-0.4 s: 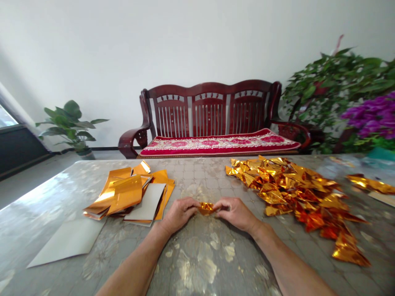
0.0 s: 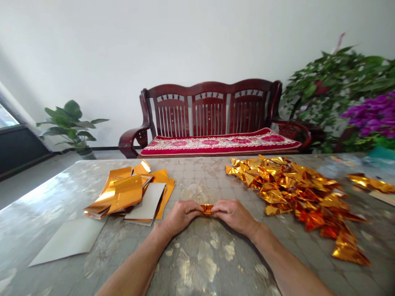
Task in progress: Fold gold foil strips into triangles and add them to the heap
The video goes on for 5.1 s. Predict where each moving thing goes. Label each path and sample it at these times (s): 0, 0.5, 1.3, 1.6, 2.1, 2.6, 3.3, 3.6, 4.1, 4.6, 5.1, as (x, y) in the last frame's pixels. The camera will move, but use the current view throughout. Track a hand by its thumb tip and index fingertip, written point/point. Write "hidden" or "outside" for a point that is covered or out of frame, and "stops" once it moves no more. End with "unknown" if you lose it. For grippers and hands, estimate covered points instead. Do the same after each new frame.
folded gold foil triangle: (207, 210) (207, 208) (206, 208) (206, 207) (205, 204) (205, 204) (205, 204) (205, 204) (205, 203) (204, 196) (233, 175)
left hand: (201, 212)/(206, 214) (203, 212)/(207, 212) (200, 213)/(206, 217) (199, 213)/(206, 217) (195, 207)/(203, 208) (200, 203)/(204, 206) (199, 204)/(205, 200) (198, 204)/(205, 199) (196, 202)/(198, 190) (196, 196)/(194, 186) (190, 194)/(191, 187)
right hand: (214, 213)/(208, 214) (212, 211)/(205, 212) (212, 210)/(204, 212) (212, 210)/(203, 210) (217, 206)/(208, 207) (211, 205)/(206, 208) (212, 204)/(203, 201) (213, 204)/(203, 201) (225, 208)/(209, 199) (220, 204)/(211, 204) (240, 183)/(235, 181)

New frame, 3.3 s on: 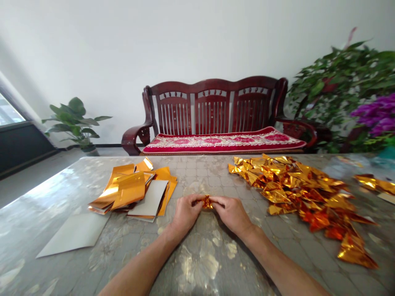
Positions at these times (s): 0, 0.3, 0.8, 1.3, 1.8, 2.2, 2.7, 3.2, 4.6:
folded gold foil triangle: (207, 202) (207, 202) (207, 201) (207, 195) (236, 174) hidden hidden hidden hidden
gold foil sheet with white back: (131, 189) (131, 189) (131, 189) (131, 189) (131, 189) (131, 189) (131, 189) (133, 188) (208, 194)
left hand: (202, 202)/(208, 198) (200, 202)/(208, 198) (198, 200)/(200, 188) (198, 194)/(197, 184) (192, 192)/(193, 185) (193, 194)/(196, 190) (180, 177)/(182, 172) (131, 179)/(124, 170) (199, 205)/(198, 208)
right hand: (214, 203)/(206, 199) (215, 202)/(206, 199) (228, 207)/(212, 197) (223, 202)/(213, 203) (243, 182)/(238, 180) (294, 174)/(290, 171) (253, 177)/(244, 174) (225, 194)/(218, 196) (221, 205)/(214, 202)

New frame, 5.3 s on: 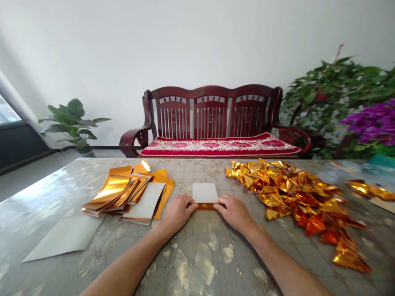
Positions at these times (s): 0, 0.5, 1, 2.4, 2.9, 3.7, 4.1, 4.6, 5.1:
gold foil sheet with white back: (205, 196) (205, 196) (204, 196) (192, 203) (192, 206) (197, 238) (202, 197) stops
left hand: (196, 203)/(193, 210) (196, 204)/(191, 209) (195, 205)/(189, 209) (201, 224)/(205, 226) (202, 213)/(206, 215) (195, 211)/(193, 212) (190, 199)/(190, 202) (199, 207)/(198, 210) (195, 204)/(190, 213)
right hand: (216, 204)/(215, 208) (219, 205)/(217, 207) (219, 205)/(214, 200) (221, 202)/(219, 202) (208, 208)/(208, 200) (206, 217)/(205, 214) (219, 198)/(211, 195) (212, 208)/(211, 210) (211, 205)/(211, 209)

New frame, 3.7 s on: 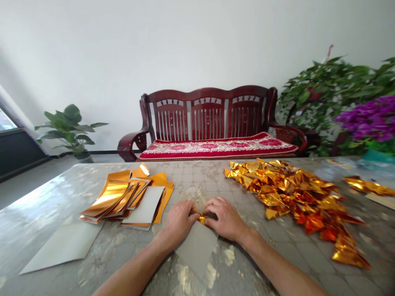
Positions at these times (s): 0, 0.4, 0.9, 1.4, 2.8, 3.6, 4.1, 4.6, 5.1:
gold foil sheet with white back: (198, 241) (201, 199) (204, 200) (204, 200) (203, 199) (204, 203) stops
left hand: (195, 213)/(193, 215) (190, 202)/(190, 205) (199, 209)/(198, 213) (195, 207)/(190, 216) (195, 205)/(194, 201) (192, 207)/(187, 207) (191, 206)/(187, 209) (195, 206)/(198, 198) (194, 204)/(197, 204)
right hand: (206, 219)/(205, 216) (218, 200)/(211, 197) (212, 210)/(211, 212) (211, 207)/(211, 211) (211, 207)/(210, 208) (216, 217)/(214, 220) (213, 218)/(210, 222) (211, 210)/(202, 199) (216, 206)/(209, 209)

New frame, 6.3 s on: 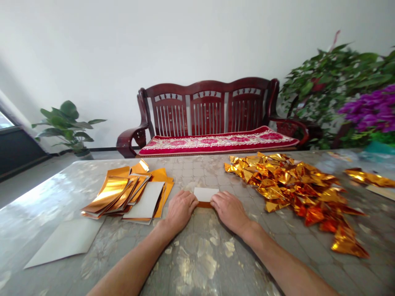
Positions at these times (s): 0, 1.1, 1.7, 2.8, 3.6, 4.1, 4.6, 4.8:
gold foil sheet with white back: (206, 197) (204, 197) (206, 198) (205, 216) (203, 213) (207, 210) (206, 206) (207, 202)
left hand: (198, 200)/(193, 207) (195, 199)/(193, 197) (194, 215)/(201, 209) (201, 207)/(201, 204) (194, 202)/(198, 198) (207, 223)/(204, 209) (199, 211)/(198, 212) (199, 204)/(196, 211)
right hand: (212, 202)/(213, 205) (213, 200)/(212, 199) (218, 205)/(215, 210) (211, 204)/(205, 203) (212, 206)/(209, 208) (215, 220)/(212, 210) (214, 220)/(211, 205) (217, 198)/(216, 202)

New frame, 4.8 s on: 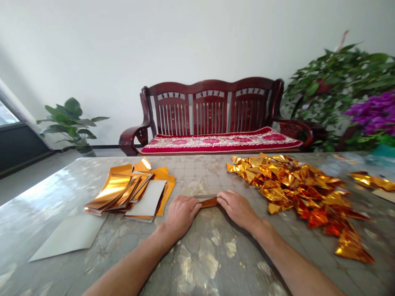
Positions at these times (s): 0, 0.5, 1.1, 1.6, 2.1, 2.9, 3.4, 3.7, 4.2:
left hand: (200, 204)/(197, 211) (198, 203)/(193, 207) (196, 200)/(193, 210) (196, 201)/(193, 211) (196, 202)/(193, 209) (194, 201)/(192, 207) (194, 201)/(192, 207) (194, 201)/(191, 207) (195, 201)/(194, 201)

